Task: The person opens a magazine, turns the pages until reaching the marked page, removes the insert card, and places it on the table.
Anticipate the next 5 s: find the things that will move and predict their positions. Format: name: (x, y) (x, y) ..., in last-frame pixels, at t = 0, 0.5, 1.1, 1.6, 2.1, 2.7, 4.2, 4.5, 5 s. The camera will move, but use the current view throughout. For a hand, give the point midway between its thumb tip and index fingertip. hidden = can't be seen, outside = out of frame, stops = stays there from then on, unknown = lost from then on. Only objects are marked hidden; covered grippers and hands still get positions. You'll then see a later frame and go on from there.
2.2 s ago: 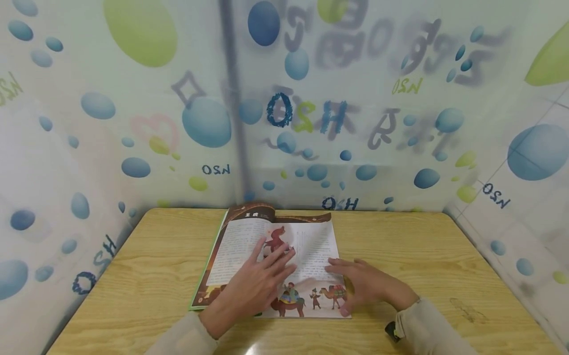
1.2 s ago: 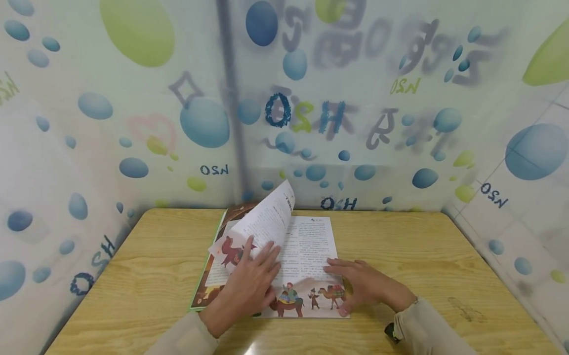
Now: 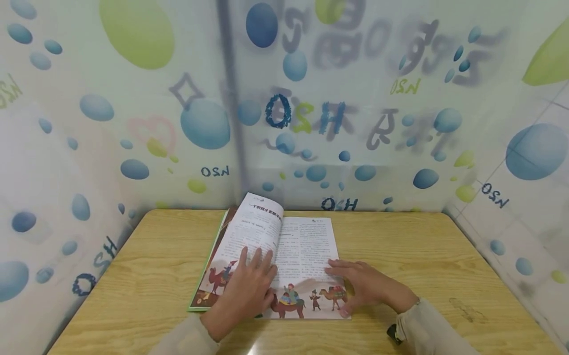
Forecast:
left hand: (269, 279) (267, 278) (265, 276) (265, 276) (280, 284) (286, 294) (280, 283) (279, 281) (272, 282)

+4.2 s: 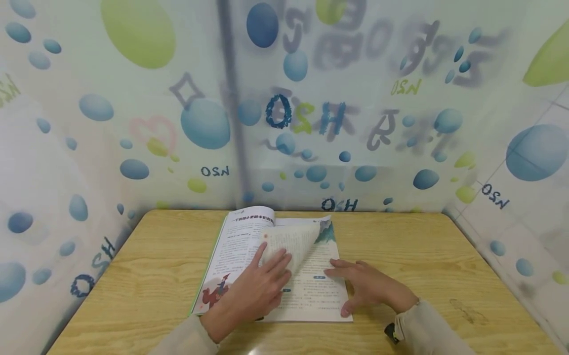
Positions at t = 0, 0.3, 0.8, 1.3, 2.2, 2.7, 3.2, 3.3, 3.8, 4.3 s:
left hand: (280, 284) (279, 282) (272, 283) (268, 282) (264, 281) (264, 281) (267, 280) (269, 280) (290, 291) (289, 286)

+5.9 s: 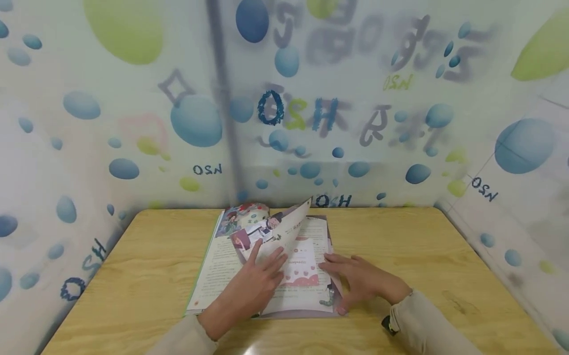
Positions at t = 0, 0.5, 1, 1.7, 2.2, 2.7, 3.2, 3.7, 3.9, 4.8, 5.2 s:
pink and white insert card: (300, 262) (300, 262) (300, 262) (300, 262) (300, 262) (300, 262) (297, 262) (298, 261) (298, 262) (299, 266) (318, 254)
left hand: (273, 280) (265, 277) (261, 273) stops
right hand: (323, 288) (322, 287) (322, 288) (322, 287) (313, 265) (300, 253) (297, 254) (295, 253) (296, 252) (306, 243) (325, 230)

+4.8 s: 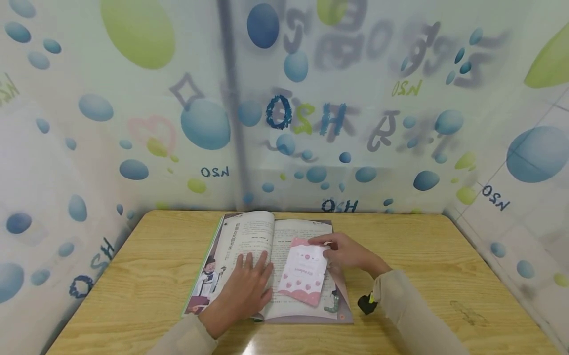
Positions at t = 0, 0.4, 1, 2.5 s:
pink and white insert card: (304, 270) (324, 259) (361, 253) hidden
right hand: (312, 248) (331, 235) (366, 228) unknown

